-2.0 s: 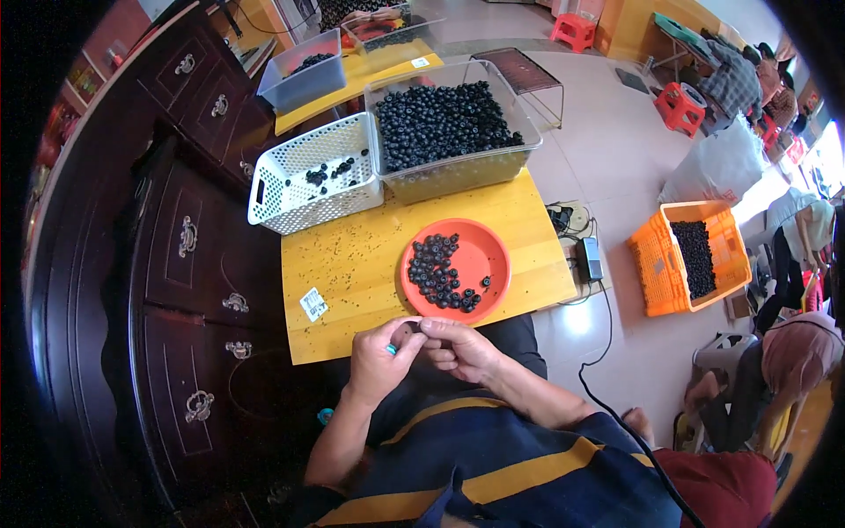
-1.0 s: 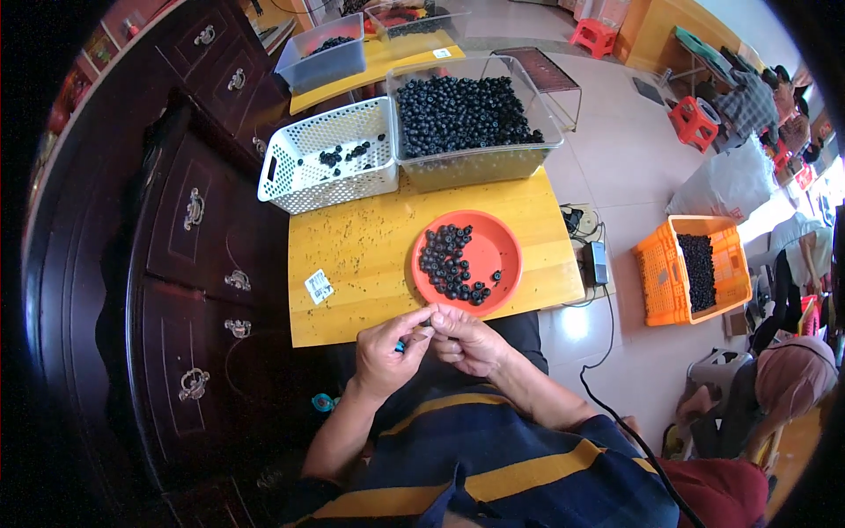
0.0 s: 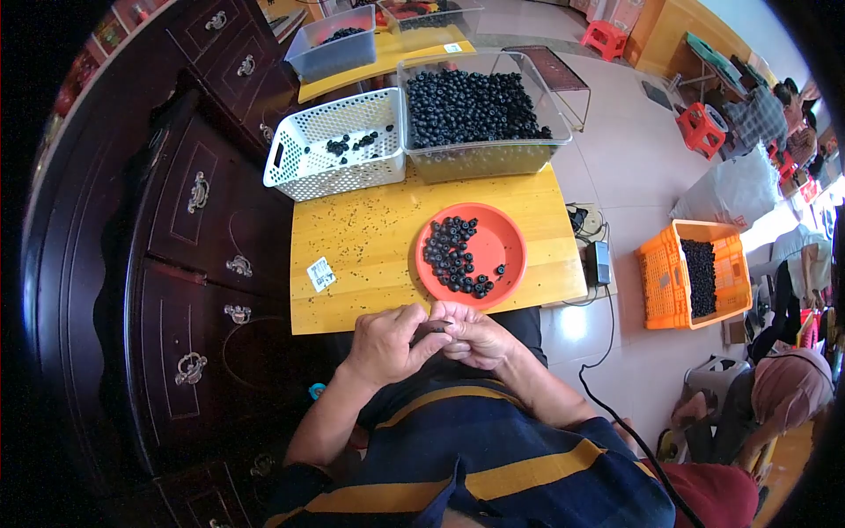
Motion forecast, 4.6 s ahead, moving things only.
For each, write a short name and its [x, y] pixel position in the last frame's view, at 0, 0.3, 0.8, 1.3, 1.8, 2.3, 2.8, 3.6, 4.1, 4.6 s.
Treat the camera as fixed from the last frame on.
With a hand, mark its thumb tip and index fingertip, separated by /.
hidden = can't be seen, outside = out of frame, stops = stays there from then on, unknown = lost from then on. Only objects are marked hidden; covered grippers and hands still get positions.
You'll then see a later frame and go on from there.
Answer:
small knife with blue handle: [417, 330] [421, 327] [416, 320] [419, 314] [417, 315] [419, 314] [407, 323] [321, 184] [423, 320] [407, 315]
small black fruit: hidden hidden hidden hidden hidden hidden hidden [439, 330] [434, 322] [429, 314]
left hand: [450, 337]/[420, 327] [449, 334]/[417, 327] [445, 328]/[413, 320] [447, 324]/[422, 318] [447, 323]/[419, 315] [446, 323]/[422, 319] [442, 325]/[427, 305] [344, 161]/[334, 182] [442, 327]/[441, 307] [431, 324]/[423, 309]
right hand: [451, 318]/[441, 325] [447, 315]/[441, 323] [446, 316]/[444, 320] [446, 311]/[447, 314] [446, 308]/[448, 316] [447, 314]/[449, 314] [449, 301]/[440, 313] [452, 291]/[426, 296] [458, 277]/[419, 282] [440, 303]/[430, 313]

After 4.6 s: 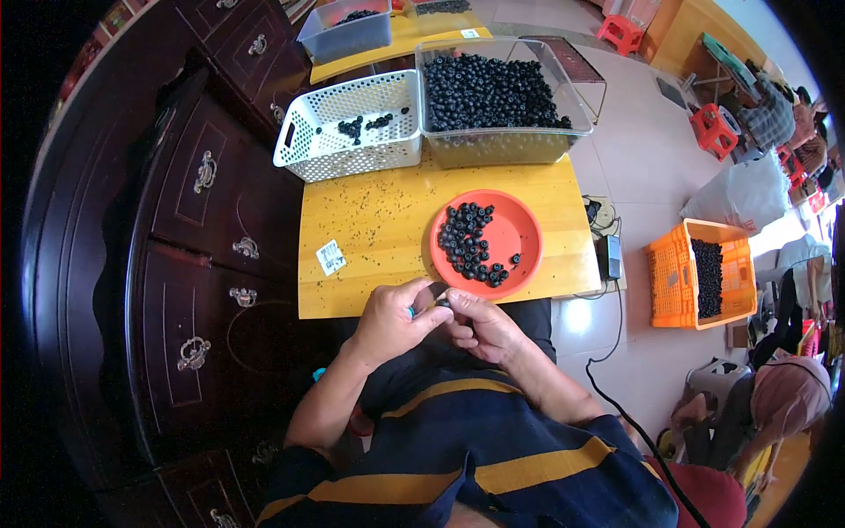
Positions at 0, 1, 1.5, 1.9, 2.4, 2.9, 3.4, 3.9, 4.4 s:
small knife with blue handle: [421, 302] [406, 299] [410, 299] [425, 306] [434, 300] [427, 304] [400, 247] [417, 270] hidden
left hand: [445, 312]/[437, 296] [436, 296]/[439, 296] [442, 305]/[439, 300] [460, 319]/[433, 304] [456, 308]/[432, 305] [455, 305]/[448, 283] [416, 259]/[397, 256] [446, 274]/[434, 265] [457, 321]/[451, 301]
right hand: [455, 291]/[444, 301] [453, 286]/[445, 305] [456, 286]/[445, 308] [457, 281]/[449, 302] [457, 283]/[454, 301] [466, 276]/[457, 298] [462, 282]/[444, 297] [477, 274]/[449, 277] [454, 275]/[428, 280]

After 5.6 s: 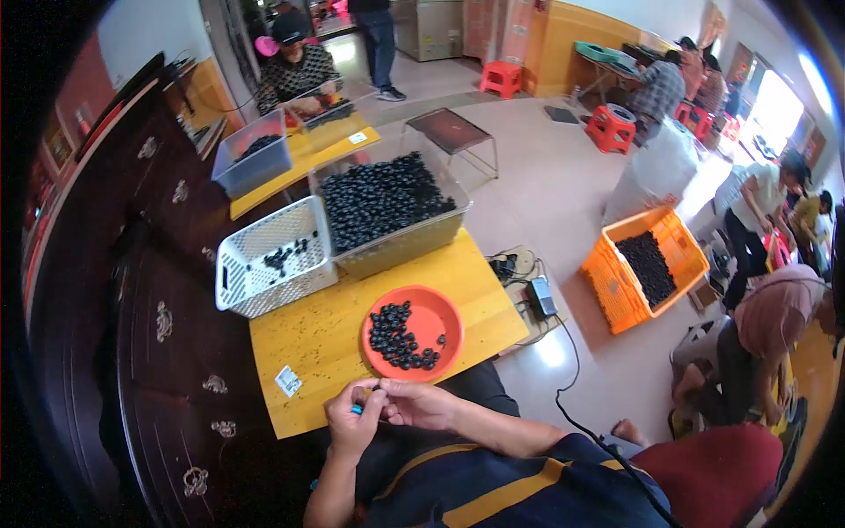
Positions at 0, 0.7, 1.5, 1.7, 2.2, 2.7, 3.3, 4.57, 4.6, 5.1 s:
small knife with blue handle: [359, 407] [356, 410] [359, 412] [360, 417] [368, 418] [364, 419] [368, 414] [371, 408] [371, 408] [381, 404]
small black fruit: hidden [372, 394] [377, 394] [378, 395] [384, 398] [383, 398] [388, 401] [386, 404] [386, 404] hidden
left hand: [380, 392]/[378, 385] [380, 400]/[371, 390] [382, 400]/[374, 392] [379, 399]/[373, 397] [394, 402]/[386, 394] [386, 401]/[377, 400] [396, 408]/[374, 404] [393, 408]/[371, 410] [393, 408]/[371, 410] [397, 402]/[376, 406]
right hand: [387, 379]/[377, 390] [380, 384]/[375, 397] [382, 385]/[384, 398] [384, 384]/[382, 400] [389, 391]/[387, 404] [387, 386]/[389, 401] [390, 388]/[391, 403] [387, 392]/[390, 403] [387, 392]/[390, 403] [393, 386]/[394, 397]

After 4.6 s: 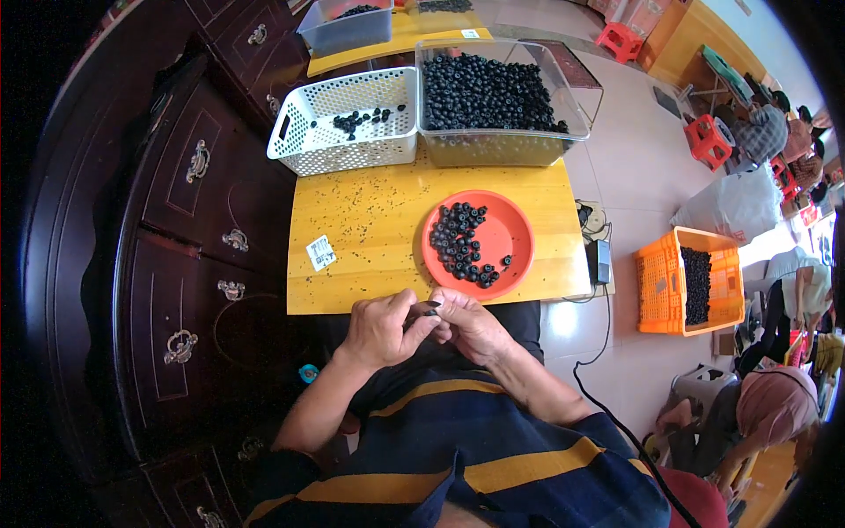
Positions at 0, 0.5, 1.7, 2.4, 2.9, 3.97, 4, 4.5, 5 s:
small knife with blue handle: [412, 310] [425, 308] [422, 300] [407, 300] [408, 286] [406, 252] stops
small black fruit: [432, 312] hidden hidden hidden [432, 289] hidden hidden hidden hidden
left hand: [437, 318]/[410, 312] [444, 313]/[418, 309] [444, 307]/[421, 302] [438, 298]/[427, 296] [431, 294]/[417, 289] [423, 254]/[412, 249] [426, 257]/[415, 253] stops
right hand: [438, 298]/[436, 312] [446, 293]/[442, 306] [446, 286]/[444, 298] [446, 284]/[440, 306] [441, 286]/[431, 297] [479, 274]/[487, 250] [477, 275]/[486, 250] [477, 275]/[488, 251] [473, 283]/[483, 270]

